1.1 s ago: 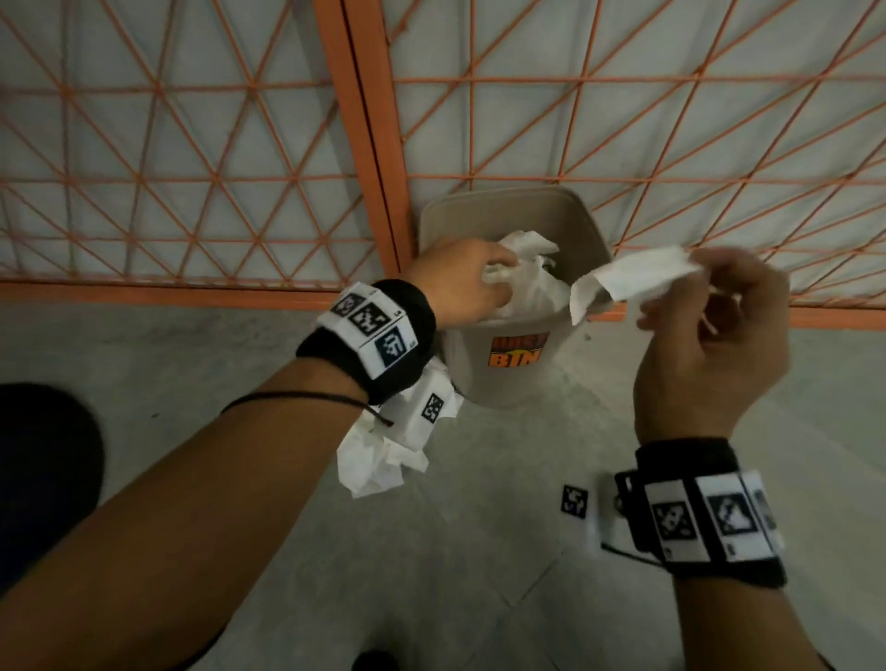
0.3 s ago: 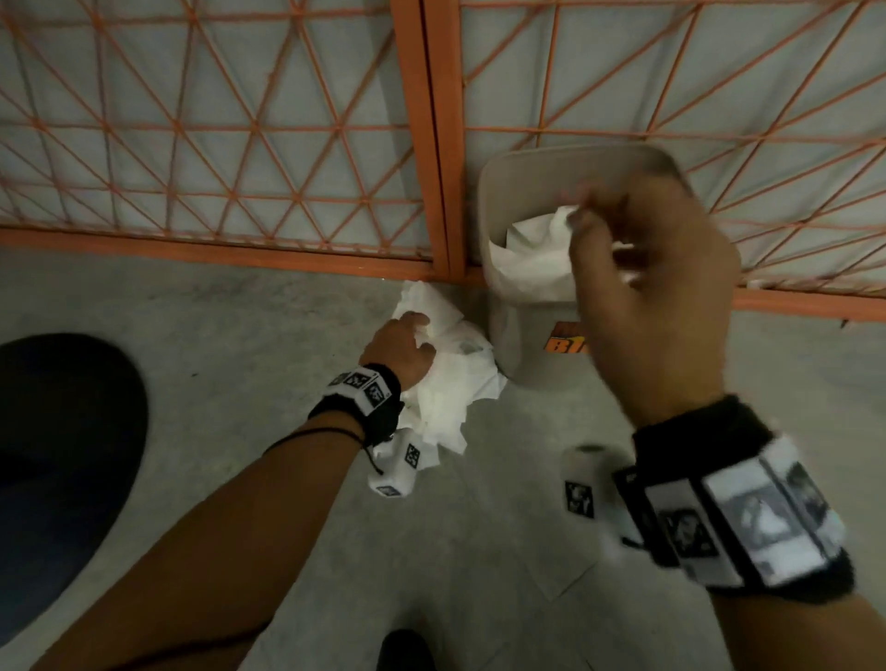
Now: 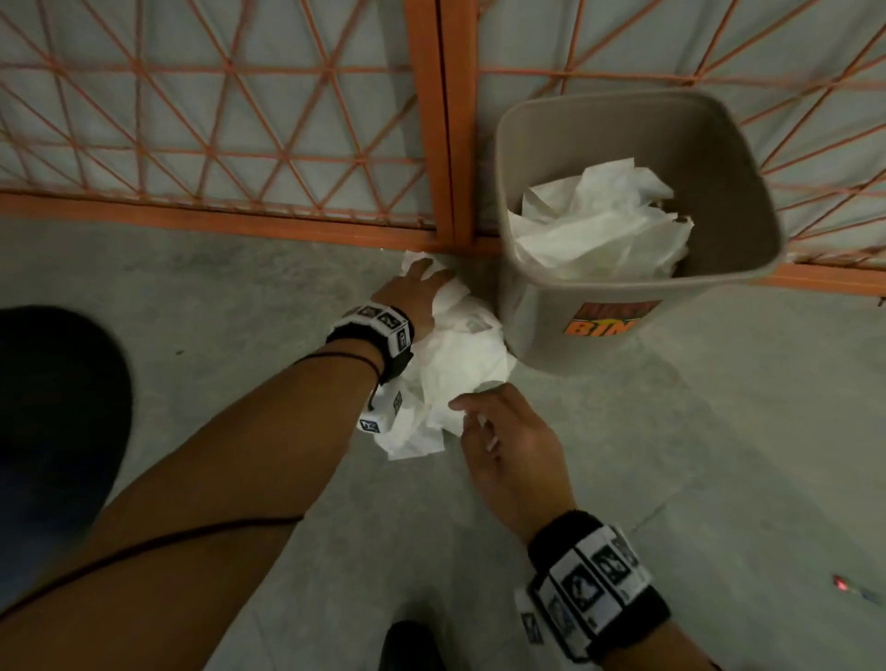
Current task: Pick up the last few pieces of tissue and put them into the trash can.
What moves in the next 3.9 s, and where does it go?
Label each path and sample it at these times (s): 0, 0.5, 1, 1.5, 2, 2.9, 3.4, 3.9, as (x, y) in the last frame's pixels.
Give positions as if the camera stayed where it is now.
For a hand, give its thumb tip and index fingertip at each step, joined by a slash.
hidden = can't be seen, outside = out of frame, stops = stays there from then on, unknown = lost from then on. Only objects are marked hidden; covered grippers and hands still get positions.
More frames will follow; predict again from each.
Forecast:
small white tissue piece: (429, 274) (430, 273) (431, 269) (389, 280) (528, 150) (550, 195) stops
long white tissue sheet: (457, 367) (457, 367) (457, 367) (449, 377) (526, 406) (677, 159) (712, 150) (712, 150)
large crumpled white tissue: (473, 321) (473, 321) (473, 321) (473, 321) (473, 321) (473, 321) (486, 373) (472, 355)
twisted white tissue strip: (413, 432) (413, 432) (413, 432) (413, 432) (413, 432) (413, 432) (413, 432) (478, 513)
left hand: (423, 313)/(451, 269) (415, 272)/(428, 265) (440, 305)/(466, 286) (346, 287)/(360, 280) (493, 90)/(519, 77) (422, 293)/(453, 282) (476, 384)/(486, 338) (478, 338)/(469, 340)
right hand: (466, 421)/(452, 405) (460, 363)/(462, 329) (472, 379)/(475, 344) (488, 381)/(481, 381) (546, 398)/(532, 396) (801, 8)/(756, 5) (597, 244)/(558, 241) (492, 540)/(491, 486)

